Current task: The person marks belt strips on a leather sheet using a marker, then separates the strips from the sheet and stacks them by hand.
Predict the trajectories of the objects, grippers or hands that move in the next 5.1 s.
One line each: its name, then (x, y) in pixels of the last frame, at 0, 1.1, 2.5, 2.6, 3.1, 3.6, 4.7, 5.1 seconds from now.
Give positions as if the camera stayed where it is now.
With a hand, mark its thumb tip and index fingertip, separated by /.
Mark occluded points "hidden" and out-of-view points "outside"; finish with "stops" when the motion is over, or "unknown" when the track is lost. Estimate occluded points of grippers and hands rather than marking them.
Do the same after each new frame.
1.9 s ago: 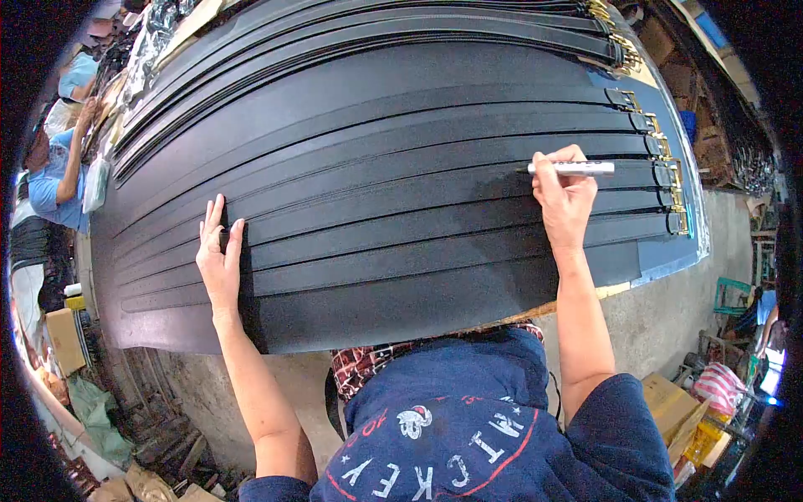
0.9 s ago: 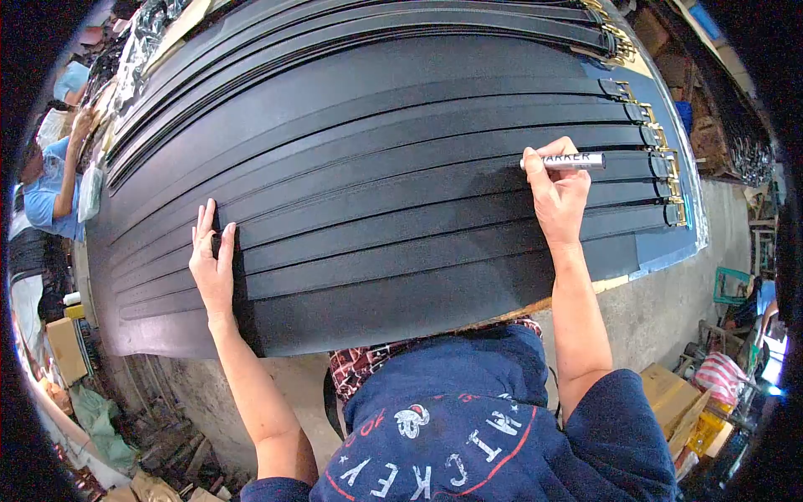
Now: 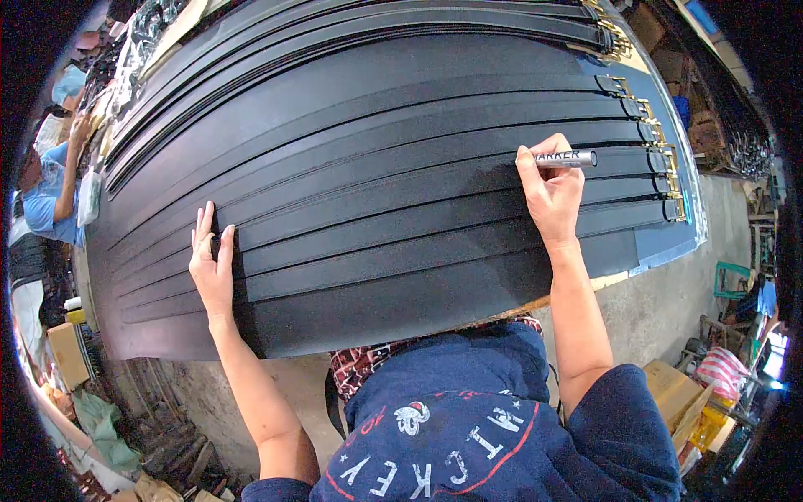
silver permanent marker: (557, 159) (565, 159) (532, 273) (532, 283) (597, 176) (582, 165) (588, 165) (595, 157)
left hand: (226, 228)/(224, 231) (226, 228)/(225, 236) (224, 229)/(215, 210) (225, 228)/(214, 209) (224, 228)/(224, 237) unknown
right hand: (521, 150)/(533, 165) (531, 148)/(541, 164) (489, 257)/(503, 253) (493, 267)/(508, 263) (568, 160)/(575, 171) (552, 152)/(562, 166) (556, 153)/(566, 167) (578, 147)/(573, 145)

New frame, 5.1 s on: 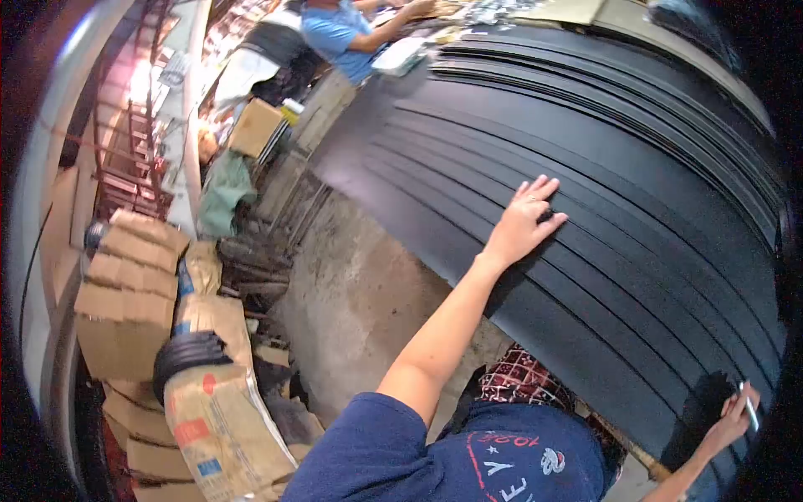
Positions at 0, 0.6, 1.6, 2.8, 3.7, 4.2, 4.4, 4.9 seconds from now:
silver permanent marker: (748, 404) hidden (667, 320) (624, 247) (625, 382) (633, 398) (628, 400) (669, 373)
black marker cap: (545, 216) (485, 202) (427, 239) (530, 278) (580, 378) (591, 386) (589, 384) (606, 376)
left hand: (562, 222)/(544, 219) (504, 186)/(500, 182) (430, 223)/(430, 237) (549, 271)/(536, 277) (589, 386)/(580, 383) (598, 397)/(593, 390) (596, 397)/(591, 387) (614, 389)/(593, 384)

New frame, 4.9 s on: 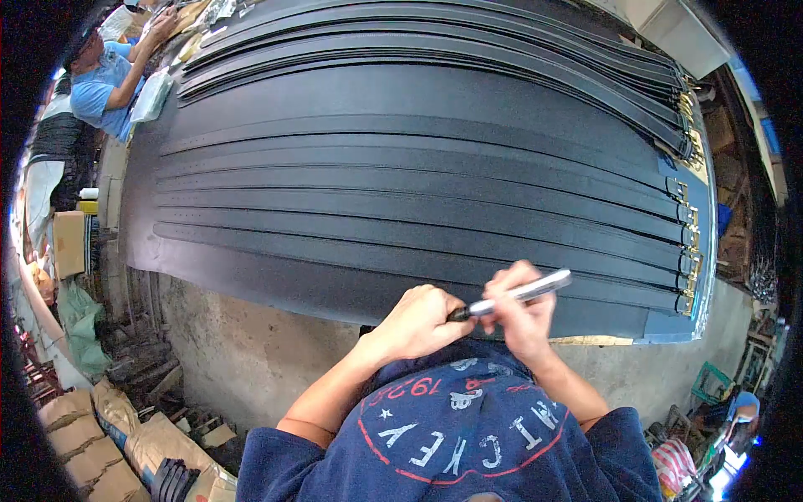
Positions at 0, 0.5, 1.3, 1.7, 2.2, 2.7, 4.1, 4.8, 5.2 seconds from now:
silver permanent marker: (518, 292) (563, 245) (556, 253) (531, 212) (488, 200) (486, 199) (588, 218) (623, 247) (619, 244)
black marker cap: (458, 315) (361, 269) (364, 260) (365, 259) (365, 259) (357, 259) (362, 259) (376, 257) (372, 256)
left hand: (472, 324)/(450, 326) (383, 246)/(367, 265) (380, 237)/(365, 258) (379, 237)/(364, 258) (380, 240)/(364, 258) (369, 236)/(359, 253) (375, 236)/(363, 255) (389, 238)/(376, 257) (386, 237)/(379, 249)
right hand: (498, 284)/(505, 289) (539, 235)/(545, 237) (525, 235)/(534, 241) (501, 204)/(503, 202) (458, 193)/(461, 199) (459, 190)/(462, 195) (572, 200)/(568, 201) (614, 228)/(610, 227) (612, 229)/(607, 230)

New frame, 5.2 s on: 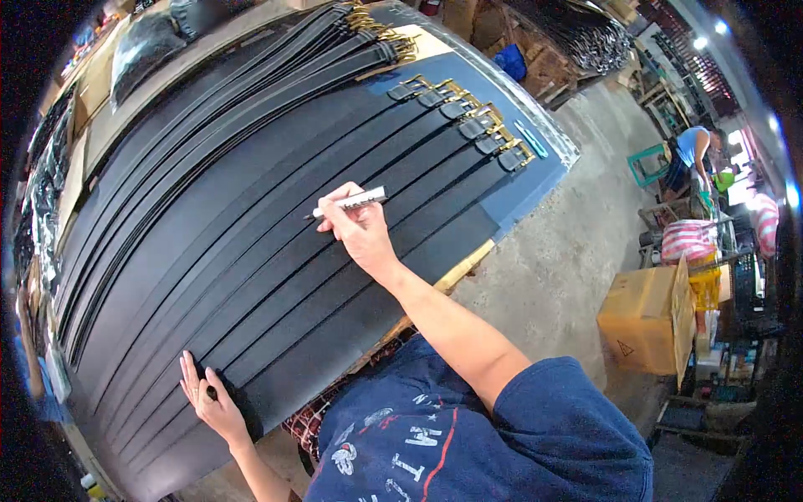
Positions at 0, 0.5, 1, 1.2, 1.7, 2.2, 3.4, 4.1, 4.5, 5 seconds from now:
silver permanent marker: (348, 203) (353, 200) (363, 190) (361, 192) (363, 200) (245, 364) (248, 433) (235, 431) (244, 381) (240, 404)
black marker cap: (211, 392) (210, 394) (187, 454) (175, 474) (183, 455) (241, 410) hidden hidden (263, 408) (270, 427)
left hand: (205, 372)/(214, 383) (206, 373)/(212, 390) (171, 439)/(188, 449) (161, 459)/(180, 466) (169, 438)/(183, 447) (231, 397)/(240, 410) (250, 409)/(243, 412) (242, 399)/(242, 419) (270, 403)/(263, 401) (269, 422)/(266, 431)
right hand: (323, 203)/(325, 207) (334, 195)/(331, 197) (344, 192)/(338, 190) (341, 194)/(335, 192) (342, 200)/(341, 196) (236, 379)/(237, 367) (240, 437)/(228, 430) (229, 437)/(231, 427) (232, 405)/(242, 403) (234, 428)/(236, 421)

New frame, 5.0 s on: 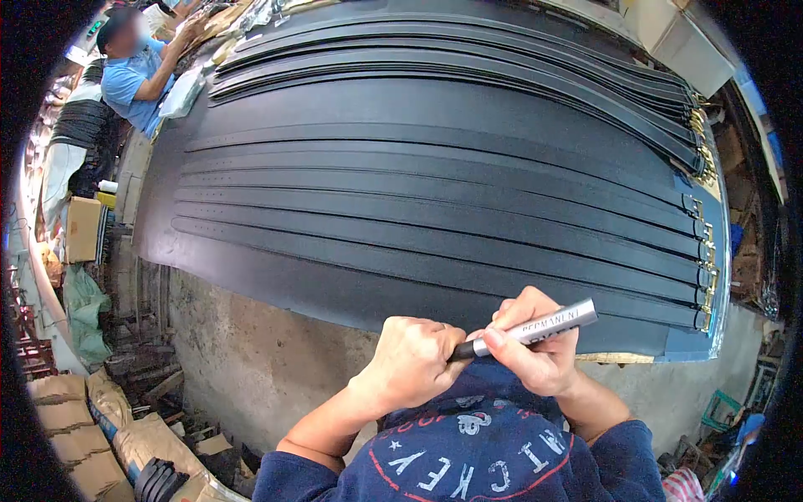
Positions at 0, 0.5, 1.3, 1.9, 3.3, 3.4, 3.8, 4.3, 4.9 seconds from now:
silver permanent marker: (529, 331) (593, 180) (555, 194) (554, 194) (562, 233) (563, 232) (563, 220) (558, 228) (505, 159)
black marker cap: (462, 351) (380, 257) (379, 227) hidden (377, 227) stops
left hand: (470, 348)/(448, 350) (401, 242)/(407, 224) (390, 218)/(395, 197) unknown
right hand: (486, 342)/(495, 337) (569, 167)/(570, 176) (532, 185)/(537, 195) (530, 186)/(535, 194) (535, 226)/(539, 232) (537, 224)/(541, 230) (535, 209)/(541, 220) (526, 216)/(535, 225) (475, 156)/(480, 165)

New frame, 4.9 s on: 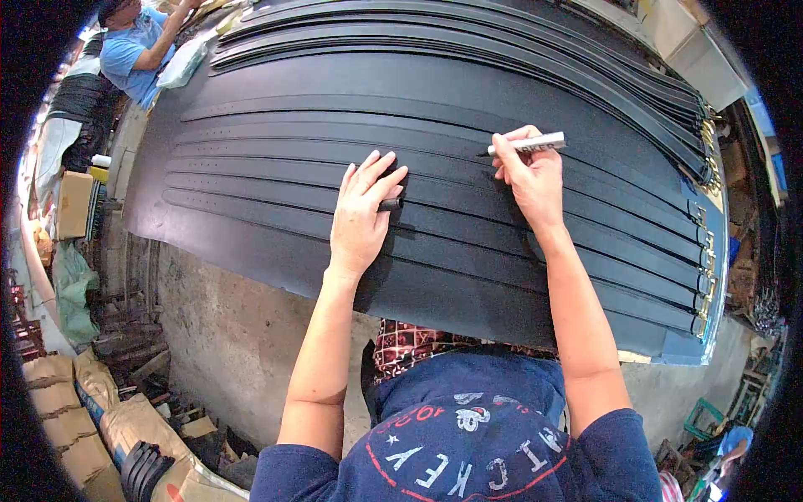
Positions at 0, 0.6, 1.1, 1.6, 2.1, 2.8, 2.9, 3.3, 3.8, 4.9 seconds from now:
silver permanent marker: (526, 144) (530, 143) (607, 189) (572, 175) (552, 176) (574, 183) (594, 189) (599, 251) (598, 278) (551, 279)
black marker cap: (389, 205) (392, 204) (390, 203) (390, 203) (390, 203) (389, 203) (388, 203) (426, 214) (484, 261) (481, 267)
left hand: (381, 199)/(404, 168) (382, 199)/(403, 168) (387, 200)/(405, 170) (387, 194)/(407, 170) (385, 201)/(407, 171) (388, 195)/(407, 171) (392, 195)/(408, 171) (434, 210)/(449, 186) (476, 264)/(511, 225) (473, 263)/(496, 233)
right hand: (496, 138)/(499, 148) (502, 133)/(506, 144) (592, 171)/(590, 177) (548, 162)/(550, 168) (522, 168)/(530, 173) (547, 169)/(551, 173) (569, 170)/(572, 172) (577, 238)/(581, 240) (574, 270)/(581, 269) (525, 273)/(532, 270)

